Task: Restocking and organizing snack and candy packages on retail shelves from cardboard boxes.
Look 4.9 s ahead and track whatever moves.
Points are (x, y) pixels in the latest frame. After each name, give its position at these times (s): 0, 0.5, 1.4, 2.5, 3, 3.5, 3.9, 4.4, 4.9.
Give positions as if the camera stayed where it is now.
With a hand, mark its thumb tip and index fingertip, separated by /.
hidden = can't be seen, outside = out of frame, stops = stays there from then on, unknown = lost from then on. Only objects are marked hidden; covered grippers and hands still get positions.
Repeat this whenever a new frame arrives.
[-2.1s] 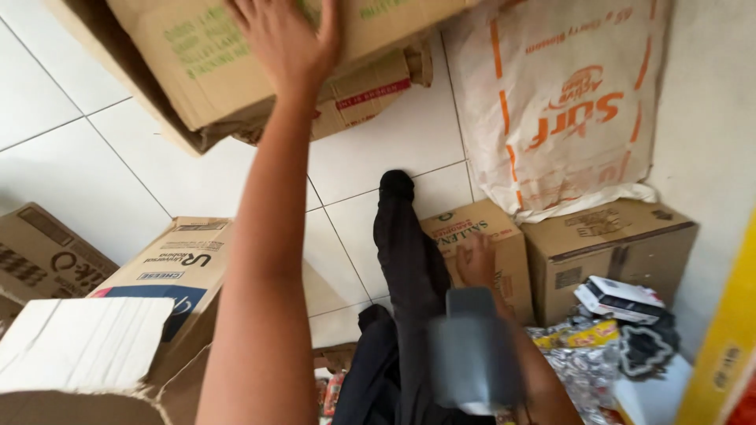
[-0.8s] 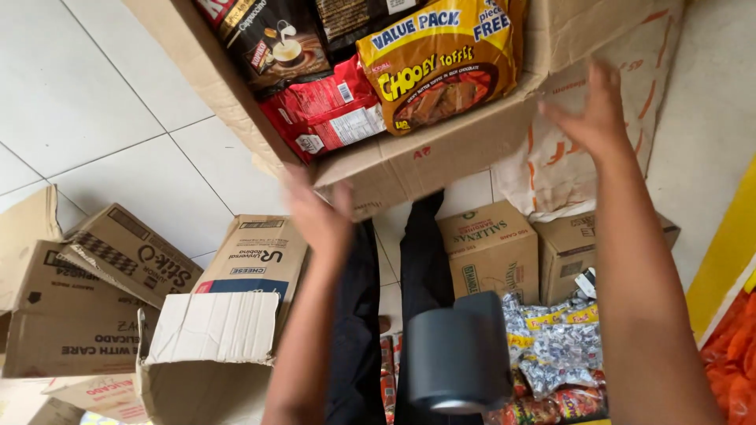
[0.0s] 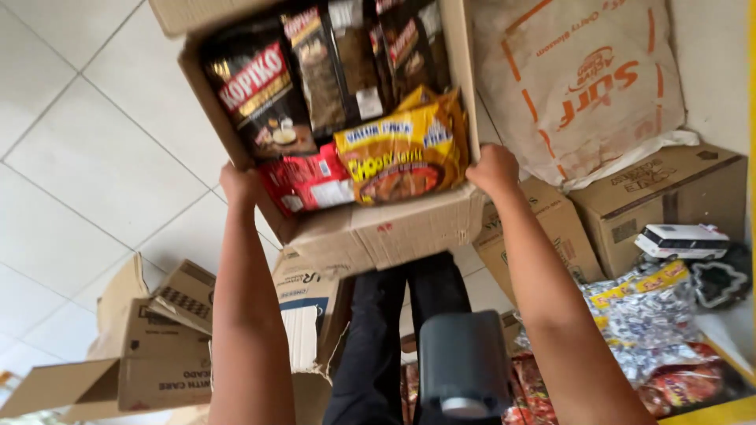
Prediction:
open cardboard box of snack packs: (343, 130) (335, 105) (415, 118) (400, 93) (370, 97) stops
yellow Chooey Toffee bag: (399, 159) (399, 159) (399, 159) (399, 159) (398, 208) (319, 209) (278, 280) hidden hidden
left hand: (247, 168)/(246, 162) (233, 99)/(228, 97) outside (339, 73)/(358, 48) (380, 190)/(388, 166) (303, 205)/(332, 182) (79, 339)/(227, 254) unknown
right hand: (475, 159)/(482, 150) (453, 169)/(455, 160) (445, 227)/(451, 222) (411, 225)/(413, 227) (357, 190)/(358, 199) (291, 254)/(316, 238) (236, 354)/(323, 323) unknown

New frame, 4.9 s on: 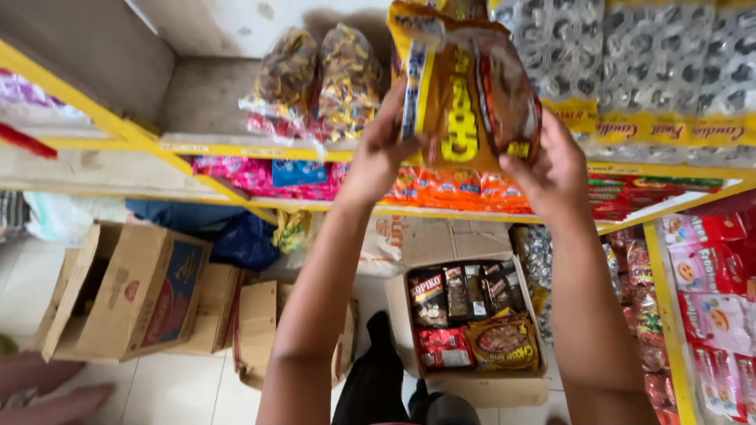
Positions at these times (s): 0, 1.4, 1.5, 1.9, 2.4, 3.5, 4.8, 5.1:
yellow Chooey Toffee bag: (465, 92) (435, 61) (438, 64) (451, 53) stops
left hand: (424, 142)/(417, 73) (386, 95)/(382, 71) (381, 70)/(372, 53) (436, 63)/(414, 35) (539, 91)/(552, 33) (603, 135)/(631, 57) (677, 149)/(729, 126) (684, 143)/(736, 127)
right hand: (499, 156)/(524, 101) (461, 99)/(458, 41) (462, 106)/(466, 45) (533, 134)/(535, 68) (547, 85)/(567, 30) (649, 108)/(671, 51) outside outside

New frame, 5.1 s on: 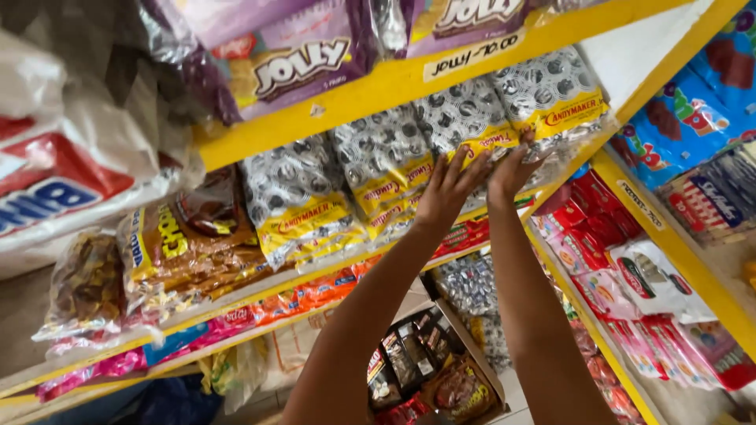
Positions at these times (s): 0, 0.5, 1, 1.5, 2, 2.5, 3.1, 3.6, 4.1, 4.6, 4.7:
yellow Chooey Toffee bag: (461, 391) (461, 391) (461, 391) (461, 391) (461, 391) (476, 371) (470, 371) (445, 405) outside (283, 418) (235, 415)
left hand: (464, 184)/(491, 160) (462, 192)/(487, 164) (447, 212)/(430, 168) (418, 307)/(401, 269) (422, 397)/(415, 381) (439, 401)/(438, 379) (440, 392)/(432, 381) outside/(430, 409) outside outside outside
right hand: (531, 136)/(550, 146) (542, 141)/(567, 149) (489, 163)/(532, 155) (461, 282)/(485, 267) (485, 403)/(496, 392) (465, 411)/(470, 406) (454, 409)/(457, 408) outside outside outside outside

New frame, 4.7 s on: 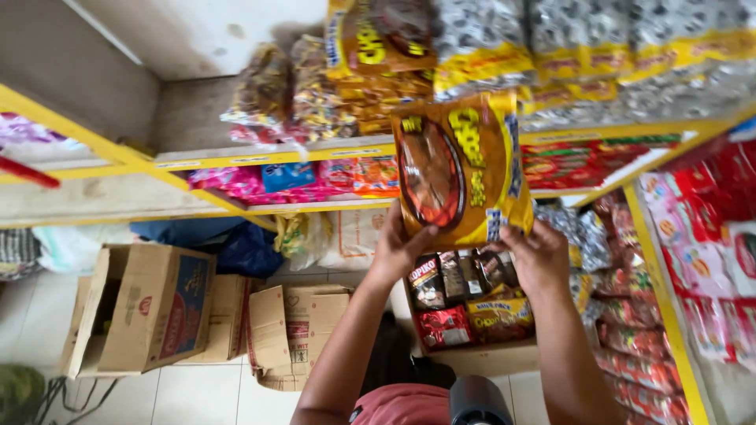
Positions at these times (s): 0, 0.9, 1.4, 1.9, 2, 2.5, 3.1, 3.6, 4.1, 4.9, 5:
yellow Chooey Toffee bag: (461, 172) outside outside (382, 3) stops
yellow Chooey Toffee bag: (501, 318) (501, 318) (501, 318) (501, 318) (501, 318) (501, 318) (527, 302) (528, 296) (508, 308) (502, 299) (488, 286)
left hand: (436, 231)/(421, 195) (342, 11)/(325, 12) (364, 1)/outside (382, 88)/(370, 66) (412, 131)/(408, 116) (487, 278)/(488, 268) (496, 309)/(495, 294) (509, 305)/(500, 289) (504, 322)/(501, 313) (471, 329)/(472, 284) (459, 326)/(455, 271)
right hand: (506, 230)/(507, 215) (415, 14)/outside (414, 14)/outside (484, 95)/(505, 65) (498, 136)/(520, 111) (534, 300)/(546, 289) (508, 329)/(514, 325) (502, 319)/(505, 317) (510, 340)/(507, 340) (520, 349)/(522, 337) (516, 337)/(519, 325)

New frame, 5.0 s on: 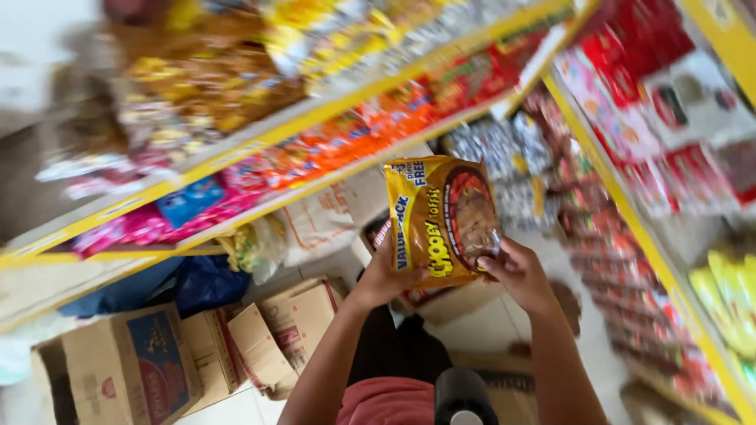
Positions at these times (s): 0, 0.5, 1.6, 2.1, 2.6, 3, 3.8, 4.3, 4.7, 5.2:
yellow Chooey Toffee bag: (443, 222) (307, 85) outside outside stops
yellow Chooey Toffee bag: (474, 240) (474, 240) (474, 240) (474, 240) (474, 240) (474, 240) (455, 233) (454, 260) (465, 252) (419, 176)
left hand: (426, 270)/(407, 219) (280, 183)/(225, 114) outside (216, 129)/(180, 99) (408, 245)/(408, 239) (452, 248)/(443, 222) (452, 233)/(443, 212) (442, 263)/(438, 245) (438, 277)/(436, 245) (375, 246)/(359, 200)
right hand: (486, 260)/(486, 247) (366, 139)/(354, 104) outside (377, 76)/(402, 31) (478, 252)/(501, 238) (489, 266)/(499, 257) (459, 248)/(461, 247) (480, 275)/(481, 272) (498, 284)/(501, 271) (472, 225)/(478, 206)

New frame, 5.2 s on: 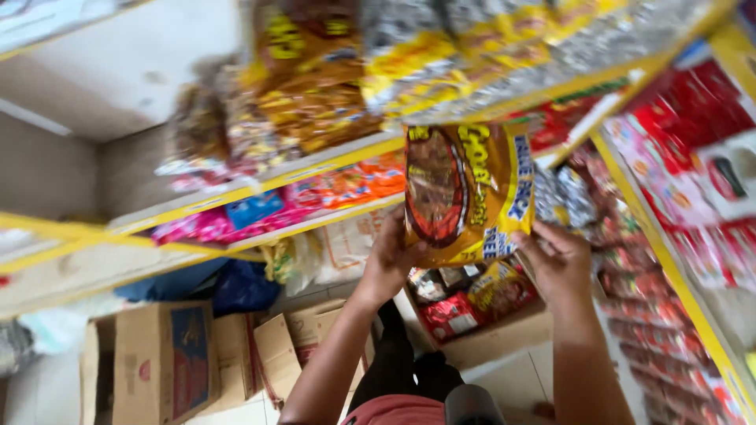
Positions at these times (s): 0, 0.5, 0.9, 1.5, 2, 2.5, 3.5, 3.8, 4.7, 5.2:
yellow Chooey Toffee bag: (468, 192) (304, 37) (303, 26) (269, 18) stops
yellow Chooey Toffee bag: (501, 289) (501, 289) (501, 289) (501, 289) (501, 289) (501, 289) (508, 253) (505, 256) (528, 277) (518, 241)
left hand: (426, 247)/(416, 206) (285, 111)/(246, 56) (271, 51)/(252, 36) (257, 63)/(221, 34) (337, 203)/(362, 184) (475, 243)/(517, 254) (501, 251)/(496, 243) (495, 256)/(487, 249) (507, 285)/(508, 281) (486, 281)/(486, 229)
right hand: (517, 238)/(523, 221) (384, 50)/(384, 27) outside (379, 19)/(384, 3) (468, 190)/(470, 180) (524, 277)/(524, 273) (513, 266)/(526, 263) (513, 268)/(522, 263) (557, 293)/(563, 290) (554, 275)/(570, 251)

